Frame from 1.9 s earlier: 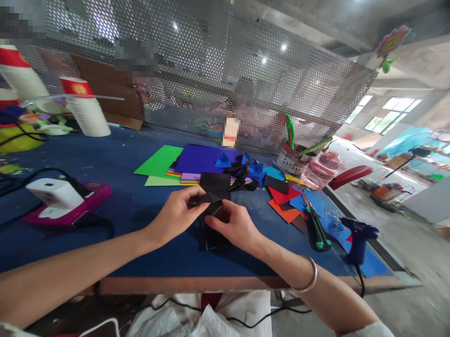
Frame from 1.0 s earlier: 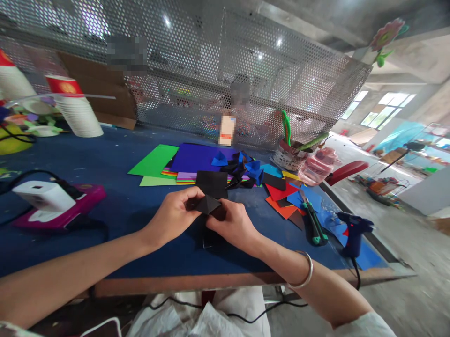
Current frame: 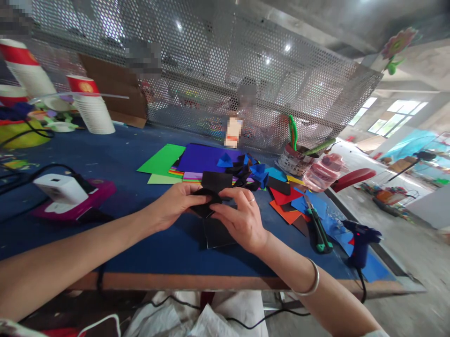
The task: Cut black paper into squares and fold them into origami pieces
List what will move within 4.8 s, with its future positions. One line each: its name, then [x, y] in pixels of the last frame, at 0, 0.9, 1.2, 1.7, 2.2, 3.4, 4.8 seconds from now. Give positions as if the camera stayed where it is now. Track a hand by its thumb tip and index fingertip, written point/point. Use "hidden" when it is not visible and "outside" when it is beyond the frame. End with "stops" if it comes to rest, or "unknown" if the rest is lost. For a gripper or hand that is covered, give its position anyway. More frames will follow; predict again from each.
left hand: [215, 202]/[213, 199] [220, 204]/[211, 207] [215, 204]/[212, 207] [222, 202]/[214, 209] [219, 201]/[206, 214] [208, 203]/[198, 218] [209, 208]/[206, 216]
right hand: [214, 210]/[208, 208] [219, 206]/[216, 208] [217, 205]/[216, 206] [219, 206]/[225, 218] [216, 206]/[224, 223] [220, 207]/[213, 208] [222, 206]/[210, 207]

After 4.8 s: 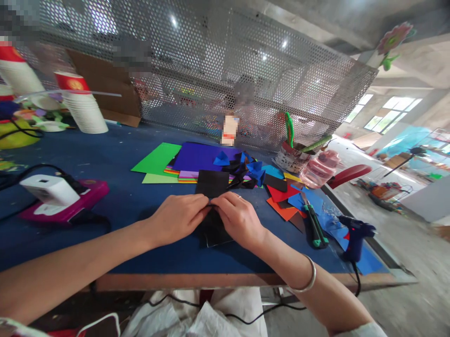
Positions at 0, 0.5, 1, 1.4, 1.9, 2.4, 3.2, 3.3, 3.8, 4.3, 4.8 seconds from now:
black origami piece: [210, 204] [211, 210] [212, 198] [212, 197] [210, 208] [209, 208] [206, 198] [210, 194] [248, 174] [242, 180] [242, 180]
left hand: [206, 207]/[203, 215] [205, 208]/[201, 220] [204, 201]/[201, 210] [204, 198]/[202, 204] [203, 209]/[206, 215] [202, 209]/[208, 214] [205, 198]/[211, 197] [210, 200]/[212, 189] [207, 198]/[210, 191] [202, 194]/[204, 194] [211, 208]/[210, 203]
right hand: [218, 204]/[206, 206] [217, 208]/[210, 214] [219, 199]/[214, 199] [224, 196]/[216, 196] [217, 207]/[209, 206] [215, 210]/[211, 208] [215, 207]/[217, 207] [220, 201]/[221, 202] [258, 174]/[258, 174] [246, 178]/[244, 177] [219, 234]/[224, 205]

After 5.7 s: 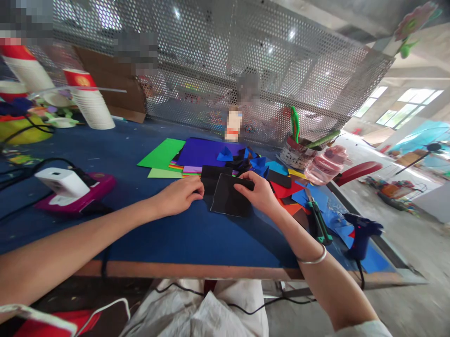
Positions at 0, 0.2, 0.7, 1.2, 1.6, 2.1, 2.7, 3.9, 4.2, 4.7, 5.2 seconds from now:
black paper square: [231, 196] [235, 198] [231, 211] [230, 205] [217, 193] [217, 187] [203, 191] [214, 192] [215, 194] [214, 196] [217, 199]
left hand: [199, 193]/[199, 199] [174, 234]/[165, 238] [228, 190]/[226, 181] [224, 202]/[226, 197] [219, 190]/[218, 190] [218, 189]/[218, 187] [213, 188]/[216, 187] [202, 212]/[215, 208] [192, 217]/[213, 219] [196, 233]/[217, 225] [215, 239]/[225, 227]
right hand: [235, 185]/[238, 183] [235, 185]/[238, 183] [222, 196]/[226, 187] [232, 183]/[229, 181] [234, 184]/[231, 176] [238, 183]/[231, 183] [229, 202]/[210, 194] [225, 215]/[231, 227] [229, 212]/[233, 221] [224, 200]/[229, 213] [223, 199]/[228, 212]

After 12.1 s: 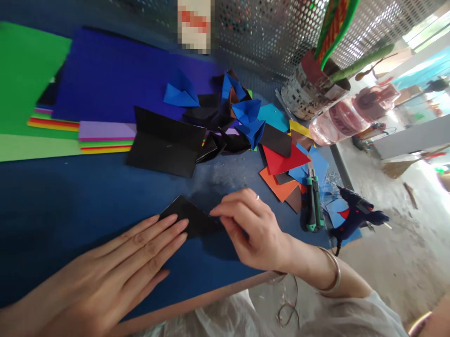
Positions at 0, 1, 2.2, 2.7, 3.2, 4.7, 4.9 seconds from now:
black paper square: [190, 217] [177, 218] [175, 228] [169, 228] [172, 227] [163, 208] [162, 223]
left hand: [156, 271]/[188, 243] [161, 286]/[173, 246] [150, 301]/[135, 269] [149, 289]/[123, 260] [132, 225]/[142, 221] [142, 236]/[148, 212] [118, 244]/[142, 209]
right hand: [227, 217]/[210, 218] [193, 253]/[183, 238] [200, 250]/[184, 241] [198, 250]/[183, 240] [198, 223]/[193, 202] [196, 205]/[195, 206] [203, 220]/[189, 240]

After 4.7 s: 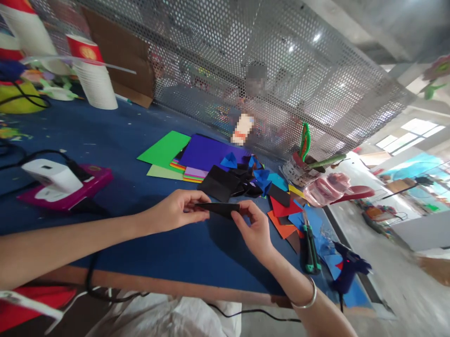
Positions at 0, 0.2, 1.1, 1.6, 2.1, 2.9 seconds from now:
black paper square: [219, 209] [219, 214] [210, 235] [205, 250] [205, 253] [210, 241]
left hand: [209, 218]/[209, 211] [200, 218]/[210, 207] [205, 229]/[201, 235] [207, 238]/[201, 248] [201, 247]/[192, 250] [194, 231]/[183, 234]
right hand: [234, 212]/[233, 213] [238, 219]/[231, 226] [226, 225]/[218, 226] [212, 236]/[213, 245] [212, 241]/[213, 254] [224, 231]/[224, 244]

